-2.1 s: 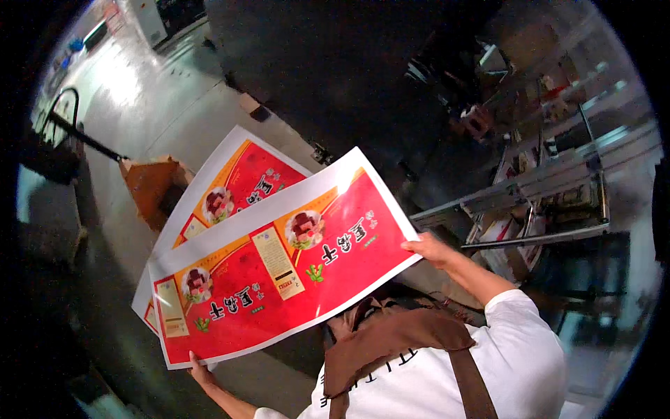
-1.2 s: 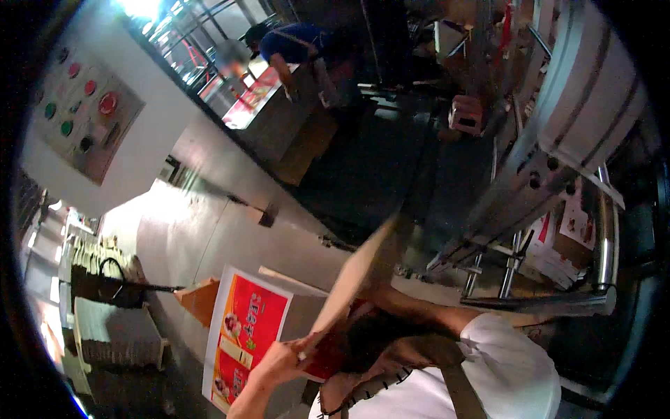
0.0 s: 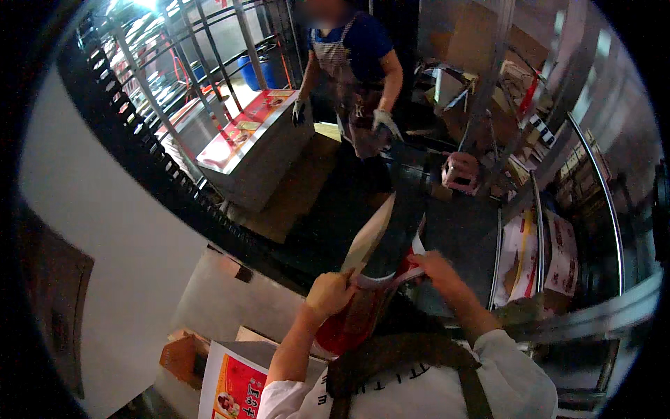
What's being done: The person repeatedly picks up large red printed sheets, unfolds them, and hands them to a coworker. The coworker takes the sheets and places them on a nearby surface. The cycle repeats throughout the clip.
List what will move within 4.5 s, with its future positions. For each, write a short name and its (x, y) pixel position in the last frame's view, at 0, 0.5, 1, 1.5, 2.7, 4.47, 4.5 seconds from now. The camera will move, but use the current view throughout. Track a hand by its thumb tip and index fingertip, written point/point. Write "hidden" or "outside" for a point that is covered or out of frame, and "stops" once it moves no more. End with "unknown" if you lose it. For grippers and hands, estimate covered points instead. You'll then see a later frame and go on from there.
bundle of red printed sheets: (358, 314) (367, 269) (374, 217) (352, 166) hidden hidden hidden
bundle of red printed sheets: (234, 393) (234, 393) (234, 393) (234, 393) (234, 393) outside (231, 414)
left hand: (355, 282)/(351, 275) (353, 229)/(348, 231) (357, 168)/(353, 170) (302, 118)/(294, 117) (289, 378)/(291, 374) (290, 400)/(296, 392) (290, 399)/(298, 390)
right hand: (410, 260)/(410, 265) (398, 229)/(401, 235) (409, 178)/(410, 185) (405, 143)/(407, 149) (393, 270)/(397, 274) (293, 381)/(302, 382) (295, 379)/(302, 378)

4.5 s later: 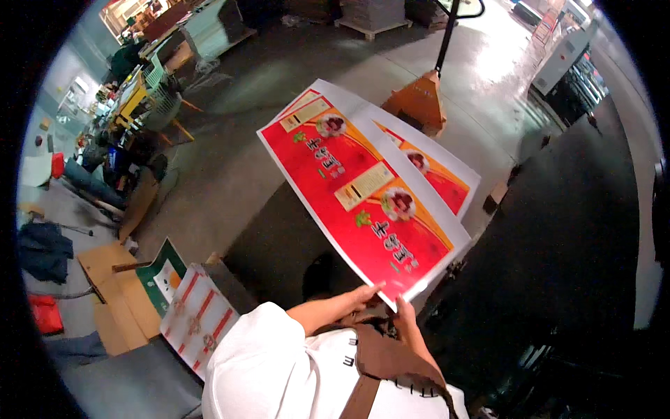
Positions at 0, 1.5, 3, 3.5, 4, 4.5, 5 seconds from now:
bundle of red printed sheets: (362, 186) (346, 158) (386, 133) (429, 234) (428, 312) (431, 320) (412, 338)
left hand: (380, 280)/(383, 286) (270, 116)/(265, 124) (275, 38)/(283, 40) (328, 21)/(337, 27) (437, 119)/(432, 119) (455, 288)/(449, 285) (426, 322)/(426, 314)
right hand: (400, 293)/(395, 296) (401, 266)/(398, 277) (501, 283)/(494, 277) (471, 401)/(468, 397) (486, 395)/(480, 394) (458, 351)/(451, 355) (437, 351)/(432, 353)

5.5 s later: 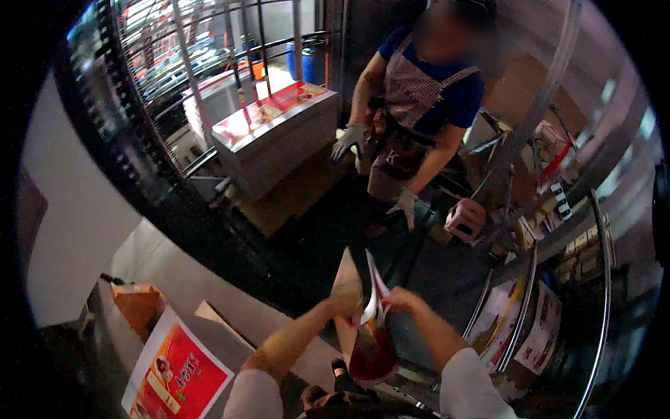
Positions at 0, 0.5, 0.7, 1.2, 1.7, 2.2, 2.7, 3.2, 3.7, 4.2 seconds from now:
bundle of red printed sheets: (368, 340) (349, 275) (345, 266) (216, 286) stops
bundle of red printed sheets: (173, 382) (173, 382) (173, 382) (173, 382) (173, 382) (173, 382) (173, 382) (165, 396) (161, 401) (179, 404)
left hand: (361, 313)/(357, 315) (355, 217)/(348, 222) (356, 205)/(347, 210) (328, 334)/(328, 335) (227, 416)/(232, 414) (222, 398)/(227, 394) (223, 399)/(233, 398) (215, 394)/(224, 389) (210, 411)/(213, 403) outside
right hand: (382, 300)/(386, 305) (409, 238)/(415, 244) (418, 237)/(423, 240) (383, 284)/(380, 291) (261, 368)/(267, 368) (235, 365)/(239, 359) (233, 367)/(238, 363) (221, 367)/(228, 371) (224, 388)/(229, 387) (253, 392)/(260, 391)

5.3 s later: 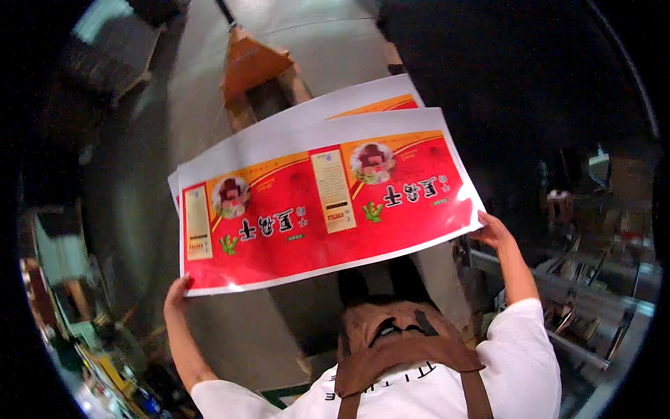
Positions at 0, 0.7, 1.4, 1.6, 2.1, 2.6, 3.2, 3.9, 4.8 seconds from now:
bundle of red printed sheets: (330, 194) (406, 245) (525, 249) (562, 242) (602, 204) (588, 190) (599, 167) (602, 105) hidden
left hand: (187, 276)/(191, 280) (480, 324)/(461, 319) (561, 269)/(553, 256) (564, 234)/(556, 222) (595, 181)/(586, 174) (579, 171)/(570, 165) (586, 150)/(579, 146) (574, 165)/(572, 156) (430, 210)/(432, 208)
right hand: (479, 212)/(470, 214) (505, 262)/(491, 263) (527, 232)/(519, 234) (563, 239)/(555, 240) (590, 214)/(582, 217) (572, 196)/(567, 201) (581, 175)/(576, 178) (573, 172)/(570, 171) (452, 194)/(448, 192)

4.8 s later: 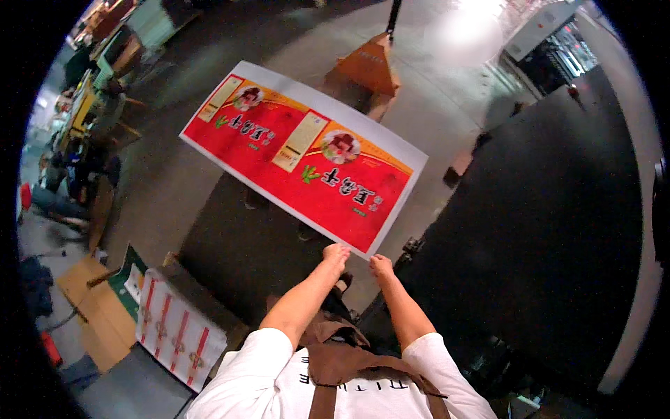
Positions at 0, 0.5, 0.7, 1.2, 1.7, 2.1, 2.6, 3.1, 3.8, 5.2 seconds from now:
bundle of red printed sheets: (299, 145) (299, 145) (300, 142) (299, 140) (283, 133) (286, 127) (297, 136) (299, 136) (284, 185) (300, 192)
left hand: (340, 243)/(343, 244) (344, 242)/(346, 241) (347, 237)/(353, 239) (252, 181)/(257, 178) (176, 126)/(184, 131) (186, 118)/(189, 123) (202, 93)/(206, 99) (195, 78)/(204, 81) (182, 101)/(189, 100) (201, 89)/(207, 89)
right hand: (370, 258)/(371, 255) (371, 250)/(372, 253) (372, 242)/(371, 247) (381, 238)/(378, 237) (395, 244)/(393, 247) (380, 224)/(376, 227) (380, 209)/(377, 220) (400, 209)/(395, 210) (400, 250)/(395, 242) (385, 280)/(380, 277)

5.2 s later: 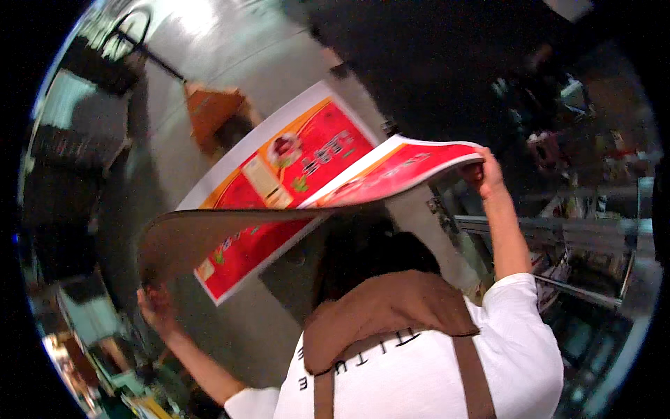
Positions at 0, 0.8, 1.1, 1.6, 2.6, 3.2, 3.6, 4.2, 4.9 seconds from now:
bundle of red printed sheets: (319, 206) (431, 165) (458, 166) (468, 182) (485, 126) (509, 69) (511, 55) (487, 1) hidden
left hand: (140, 292)/(144, 284) (360, 127)/(345, 127) (415, 149)/(414, 150) (445, 199)/(441, 203) (470, 124)/(465, 122) (507, 50)/(497, 50) (494, 20)/(487, 19) (356, 180)/(357, 181) (314, 186)/(320, 185)
right hand: (478, 145)/(471, 149) (489, 143)/(483, 147) (474, 162)/(473, 171) (463, 191)/(466, 199) (484, 138)/(487, 151) (518, 87)/(520, 99) (529, 96)/(525, 104) (443, 144)/(439, 143) (342, 151)/(346, 148)

